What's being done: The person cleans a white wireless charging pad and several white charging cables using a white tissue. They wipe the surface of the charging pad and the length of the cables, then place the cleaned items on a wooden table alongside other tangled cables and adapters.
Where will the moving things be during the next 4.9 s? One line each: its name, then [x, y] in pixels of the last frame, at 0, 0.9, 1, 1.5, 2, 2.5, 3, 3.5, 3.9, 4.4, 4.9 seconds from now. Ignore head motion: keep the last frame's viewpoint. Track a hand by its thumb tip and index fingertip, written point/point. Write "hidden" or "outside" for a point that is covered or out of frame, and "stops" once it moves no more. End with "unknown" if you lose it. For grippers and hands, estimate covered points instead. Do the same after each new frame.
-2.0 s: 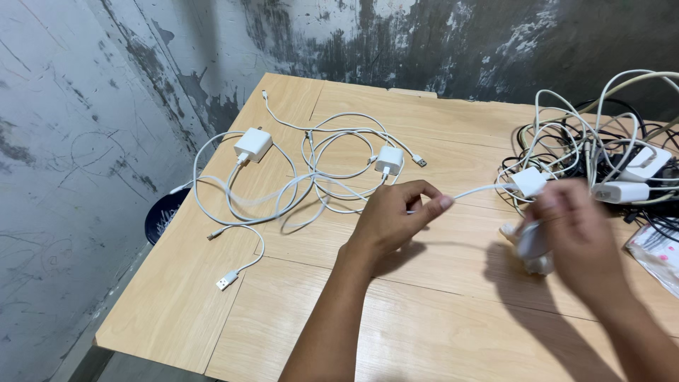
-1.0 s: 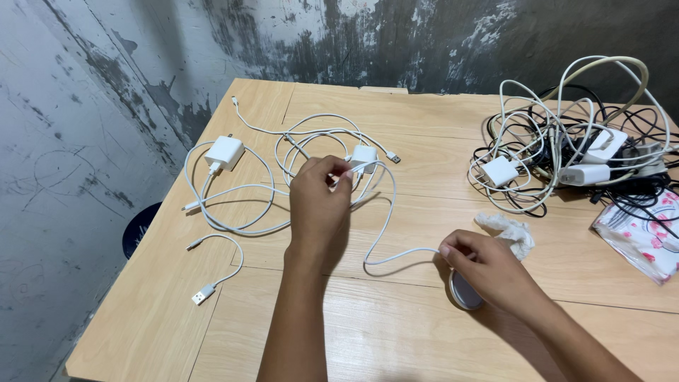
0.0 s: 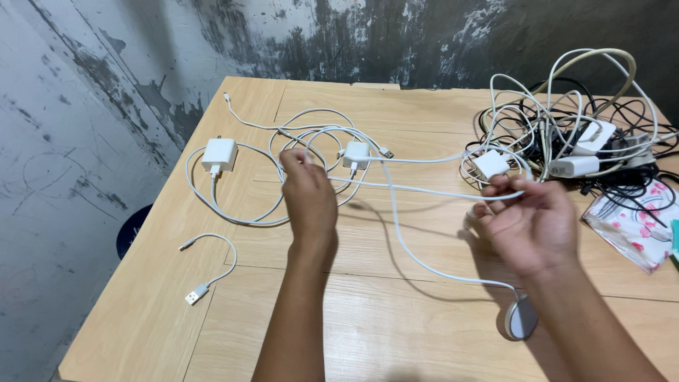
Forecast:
white round wireless charging pad with cable: [521, 317] [441, 294] [428, 291] [435, 296] [437, 292] [462, 223] [434, 220] [454, 241] [454, 245] [454, 248] [451, 238]
crumpled white tissue: [503, 232] [503, 232] [503, 232] [503, 232] [503, 232] [503, 232] [534, 223] [497, 204] [494, 205] [527, 193] [505, 203]
left hand: [310, 164]/[311, 162] [288, 173]/[292, 181] [284, 173]/[291, 178] [317, 180]/[276, 171] [355, 184]/[332, 133] [412, 202]/[407, 183] [440, 217]/[435, 206] [463, 241]/[459, 228] [467, 244]/[460, 236] [463, 248]/[464, 235] [462, 236]/[462, 226]
right hand: [521, 181]/[514, 182] [562, 189]/[555, 199] [516, 192]/[513, 204] [496, 186]/[484, 188] [431, 330]/[414, 266] [471, 224]/[473, 210] [506, 240]/[514, 213] [479, 225]/[467, 212] [478, 225]/[470, 213] [504, 204]/[492, 199] [489, 217]/[479, 211]

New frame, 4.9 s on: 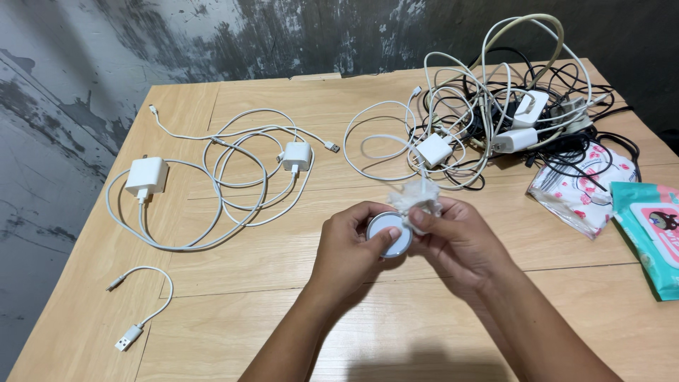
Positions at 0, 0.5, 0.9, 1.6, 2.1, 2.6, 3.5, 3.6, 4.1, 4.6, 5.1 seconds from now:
white round wireless charging pad with cable: [388, 235] [390, 242] [388, 239] [381, 232] [376, 227] [375, 218] [368, 214] [379, 221] [384, 229] [374, 178] [374, 224]
crumpled white tissue: [417, 199] [441, 189] [431, 196] [427, 194] [433, 198] [418, 205] [439, 201] [419, 212] [409, 211] [383, 213] [381, 233]
left hand: [397, 231]/[399, 220] [397, 240]/[401, 227] [397, 236]/[401, 222] [389, 231]/[393, 215] [384, 227]/[390, 211] [377, 224]/[386, 211] [371, 217]/[382, 204] [378, 223]/[389, 213] [383, 236]/[383, 240] [371, 235]/[371, 246] [359, 224]/[360, 230]
right hand: [424, 206]/[416, 199] [435, 195]/[429, 192] [431, 197]/[423, 192] [425, 200]/[419, 197] [424, 202]/[418, 194] [414, 213]/[411, 203] [425, 211]/[421, 200] [413, 220]/[409, 211] [404, 214]/[401, 209] [386, 239]/[369, 206] [390, 231]/[387, 219]

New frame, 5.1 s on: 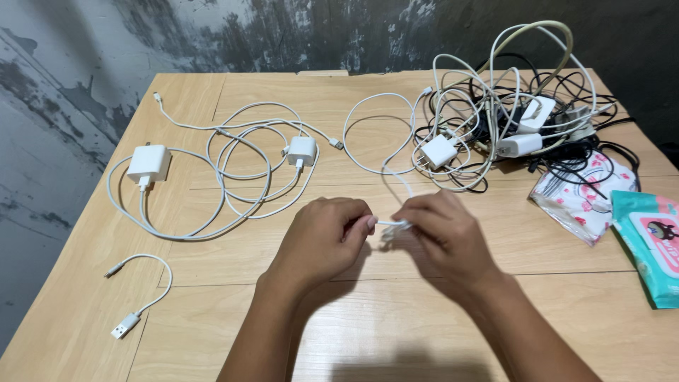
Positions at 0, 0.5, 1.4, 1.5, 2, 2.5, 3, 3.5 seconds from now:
white round wireless charging pad with cable: [384, 223] [383, 213] [408, 190] [385, 222] [378, 221] [417, 188] [375, 224] [360, 223]
crumpled white tissue: [394, 231] [442, 189] [392, 230] [398, 228] [392, 232] [392, 234] [395, 240] [385, 239]
left hand: [370, 222]/[370, 228] [370, 213]/[372, 213] [382, 231]/[383, 231] [371, 225]/[372, 227] [364, 219]/[366, 221] [391, 229]/[384, 231] [358, 221]/[360, 222] [346, 221]/[345, 224]
right hand: [399, 231]/[397, 219] [456, 191]/[456, 175] [393, 245]/[396, 232] [406, 229]/[409, 218] [397, 241]/[399, 230] [398, 240]/[398, 231] [409, 234]/[408, 225] [396, 237]/[396, 230]

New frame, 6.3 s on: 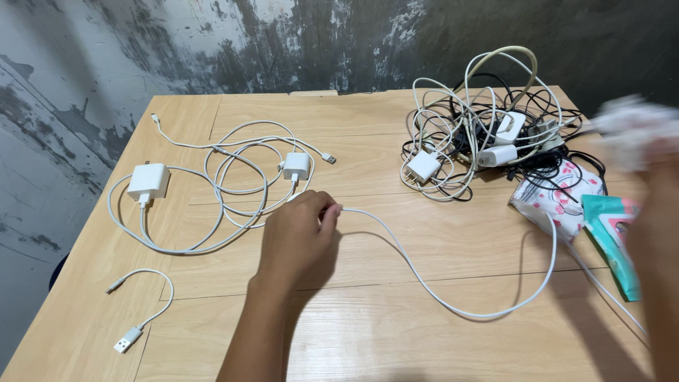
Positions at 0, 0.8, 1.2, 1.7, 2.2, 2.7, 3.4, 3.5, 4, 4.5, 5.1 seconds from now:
white round wireless charging pad with cable: [355, 211] [306, 197] [308, 192] [307, 188] [310, 190] [312, 190] [315, 192] [316, 191] [316, 195] [320, 198] [321, 198]
crumpled white tissue: [631, 129] [406, 245] [406, 216] [385, 234] [406, 218] [397, 224] [409, 216] [403, 221] [410, 222] [418, 215] [390, 231]
left hand: [337, 207]/[335, 213] [351, 214]/[350, 217] [351, 212]/[352, 217] [371, 227]/[373, 230] [354, 221]/[354, 226] [384, 228]/[377, 237] [367, 228]/[366, 235] [372, 230]/[369, 234] [355, 230]/[351, 241] [369, 229]/[366, 236] [381, 233]/[378, 234]
right hand: [594, 170]/[586, 162] [406, 234]/[405, 240] [415, 215]/[407, 207] [396, 243]/[395, 230] [413, 225]/[412, 212] [403, 235]/[400, 220] [411, 228]/[414, 214] [406, 233]/[414, 216] [413, 230]/[412, 220] [418, 224]/[419, 215] [401, 236]/[398, 227]

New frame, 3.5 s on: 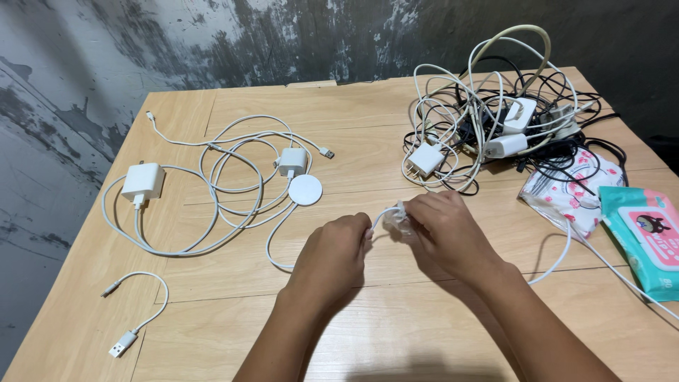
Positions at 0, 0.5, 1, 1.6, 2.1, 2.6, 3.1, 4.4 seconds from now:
crumpled white tissue: [398, 218] [406, 218] [413, 211] [384, 228] [405, 215] [391, 225] [383, 237] [396, 221]
left hand: [364, 229]/[360, 233] [346, 229]/[343, 241] [360, 228]/[359, 234] [372, 232]/[371, 232] [353, 226]/[352, 231] [368, 234]/[368, 238] stops
right hand: [402, 230]/[410, 212] [409, 226]/[407, 216] [414, 220]/[415, 210] [395, 233]/[393, 224] [405, 223]/[405, 217] [394, 232]/[393, 227] [392, 237]/[390, 233] [399, 231]/[394, 225]

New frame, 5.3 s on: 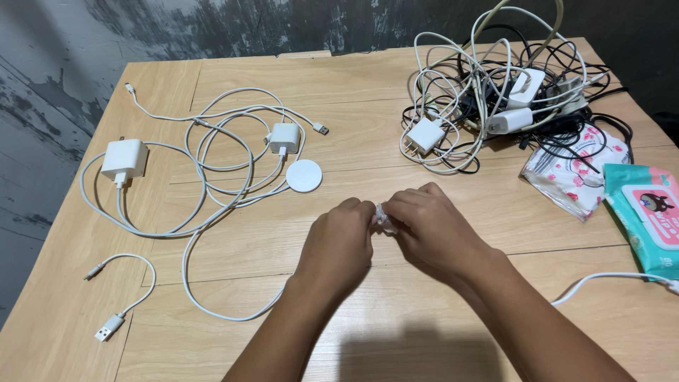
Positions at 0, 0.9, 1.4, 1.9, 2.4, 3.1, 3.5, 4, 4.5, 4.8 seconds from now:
crumpled white tissue: [383, 219] [407, 190] [392, 197] [416, 185] [388, 204] [383, 213] [383, 218] [402, 190] [388, 204] [450, 150]
left hand: [368, 214]/[368, 219] [345, 202]/[346, 200] [367, 196]/[365, 167] [360, 195]/[361, 193] [369, 209]/[369, 207] [365, 214]/[369, 214] [369, 214]/[368, 215] [348, 201]/[350, 203] [364, 206]/[366, 210] [360, 191]/[367, 196]
right hand: [388, 218]/[386, 217] [411, 193]/[409, 190] [401, 206]/[401, 194] [421, 190]/[421, 175] [395, 212]/[399, 206] [388, 217]/[392, 213] [386, 219]/[387, 216] [396, 200]/[400, 201] [391, 209]/[392, 205] [456, 158]/[452, 152]

